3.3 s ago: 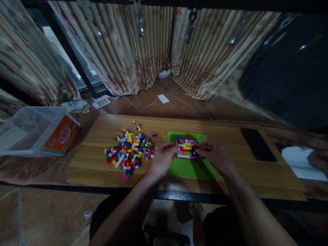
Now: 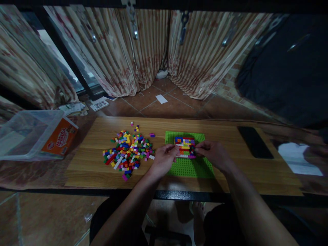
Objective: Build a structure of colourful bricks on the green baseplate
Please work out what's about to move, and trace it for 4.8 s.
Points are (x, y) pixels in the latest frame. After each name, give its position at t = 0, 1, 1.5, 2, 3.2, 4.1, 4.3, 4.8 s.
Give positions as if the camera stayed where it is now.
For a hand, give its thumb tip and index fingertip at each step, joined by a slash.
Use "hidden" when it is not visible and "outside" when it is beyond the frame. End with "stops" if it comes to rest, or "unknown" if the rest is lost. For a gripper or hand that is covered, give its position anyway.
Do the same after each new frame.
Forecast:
small green brick: (195, 149) (182, 148) (180, 145) (181, 147) (177, 148) (177, 148) (177, 148) (176, 145)
left hand: (180, 146)/(180, 151) (183, 147)/(182, 145) (184, 149)/(182, 149) (182, 149)/(182, 150) (174, 147)/(175, 152) (174, 148)/(176, 152) (174, 148)/(176, 152) (174, 148)/(176, 148)
right hand: (195, 149)/(196, 150) (183, 149)/(182, 149) (183, 148)/(181, 150) (182, 149)/(181, 153) (180, 149)/(179, 150) (181, 147)/(180, 149) stops

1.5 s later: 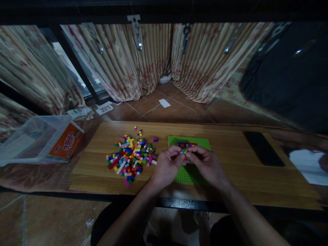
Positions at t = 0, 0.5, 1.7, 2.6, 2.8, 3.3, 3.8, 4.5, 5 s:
left hand: (187, 155)/(185, 155) (186, 155)/(185, 156) (177, 152)/(179, 157) (177, 154)/(179, 158) (177, 154)/(179, 158) (177, 153)/(179, 153) (181, 155)/(183, 154) (176, 158)/(180, 156) (176, 161)/(180, 157)

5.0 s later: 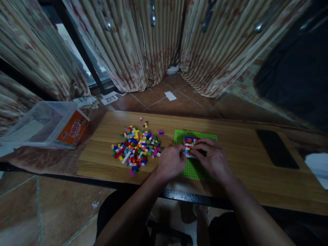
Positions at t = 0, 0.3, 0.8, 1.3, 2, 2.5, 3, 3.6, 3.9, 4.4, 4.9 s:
purple brick: (161, 133) (161, 133) (161, 133) (161, 133) (161, 133) (161, 133) (161, 133) (161, 133) (161, 133) (171, 135) (185, 139)
left hand: (182, 154)/(186, 151) (183, 155)/(186, 152) (183, 155)/(186, 152) (183, 155)/(186, 152) (182, 147)/(185, 143) (186, 146)/(188, 142) (184, 147)/(185, 144) (190, 148)/(186, 143) (190, 148)/(187, 143) (159, 134)/(163, 131) (185, 140)/(187, 138)
right hand: (193, 149)/(192, 151) (195, 148)/(194, 151) (194, 146)/(194, 149) (194, 145)/(194, 148) (192, 145)/(191, 147) (195, 147)/(191, 147) (197, 149)/(195, 150) (195, 149)/(194, 151) (195, 149)/(195, 152) (200, 145)/(198, 148) (200, 146)/(196, 146)

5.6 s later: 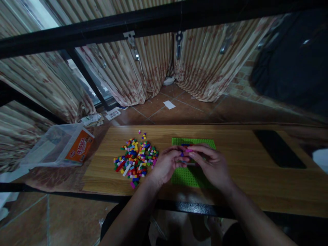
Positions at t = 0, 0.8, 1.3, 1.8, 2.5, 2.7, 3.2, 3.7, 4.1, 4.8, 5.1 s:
purple brick: (183, 154) (177, 157) hidden hidden hidden hidden hidden hidden hidden hidden hidden
small pink brick: (188, 151) (197, 153) (200, 152) (200, 150) (197, 156) (195, 156) (193, 156) (197, 154) (196, 155) (197, 151) (186, 155)
left hand: (185, 152)/(185, 152) (183, 150)/(184, 155) (183, 150)/(183, 155) (186, 154)/(186, 155) (187, 154)/(186, 156) (187, 154)/(186, 156) (186, 154)/(186, 157) (186, 155)/(186, 157) (185, 156)/(186, 159) (186, 155)/(187, 155) (188, 154)/(188, 158)
right hand: (190, 154)/(187, 151) (200, 148)/(198, 148) (198, 155)/(197, 151) (201, 149)/(197, 146) (197, 158)/(196, 158) (195, 158)/(193, 159) (193, 157)/(193, 157) (197, 155)/(197, 155) (195, 156)/(197, 155) (196, 152)/(195, 152) (188, 158)/(184, 154)

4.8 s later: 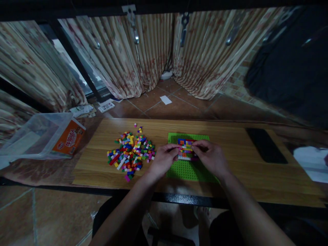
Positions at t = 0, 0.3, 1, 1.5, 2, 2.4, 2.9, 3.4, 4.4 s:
small pink brick: (193, 146) (183, 150) (196, 149) (192, 152) (192, 151) (191, 152) (193, 151) (194, 150) hidden
right hand: (192, 147)/(191, 147) (184, 153)/(181, 148) (195, 149)/(194, 148) (191, 153)/(192, 151) (193, 152)/(193, 151) (193, 153)/(190, 154) (193, 152)/(194, 151) (194, 150)/(194, 150) (184, 151)/(180, 148)

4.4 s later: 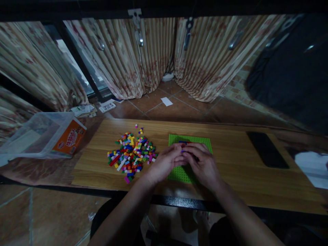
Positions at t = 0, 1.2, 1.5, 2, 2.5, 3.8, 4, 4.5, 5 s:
purple brick: (183, 146) (186, 153) (184, 157) (179, 158) (181, 158) (180, 157) (180, 158) (179, 155) hidden
left hand: (182, 147)/(185, 148) (183, 152)/(181, 160) (173, 157)/(176, 158) (175, 160)/(182, 161) (176, 159)/(182, 161) (178, 161)/(179, 161) (178, 161)/(179, 161) (178, 151)/(181, 155) (183, 154)/(183, 157)
right hand: (185, 154)/(181, 151) (190, 153)/(187, 154) (187, 156)/(183, 155) (181, 157)/(177, 156) (183, 154)/(183, 154) (182, 153)/(182, 156) (182, 153)/(181, 156) (183, 155)/(181, 153) (181, 159)/(180, 157)

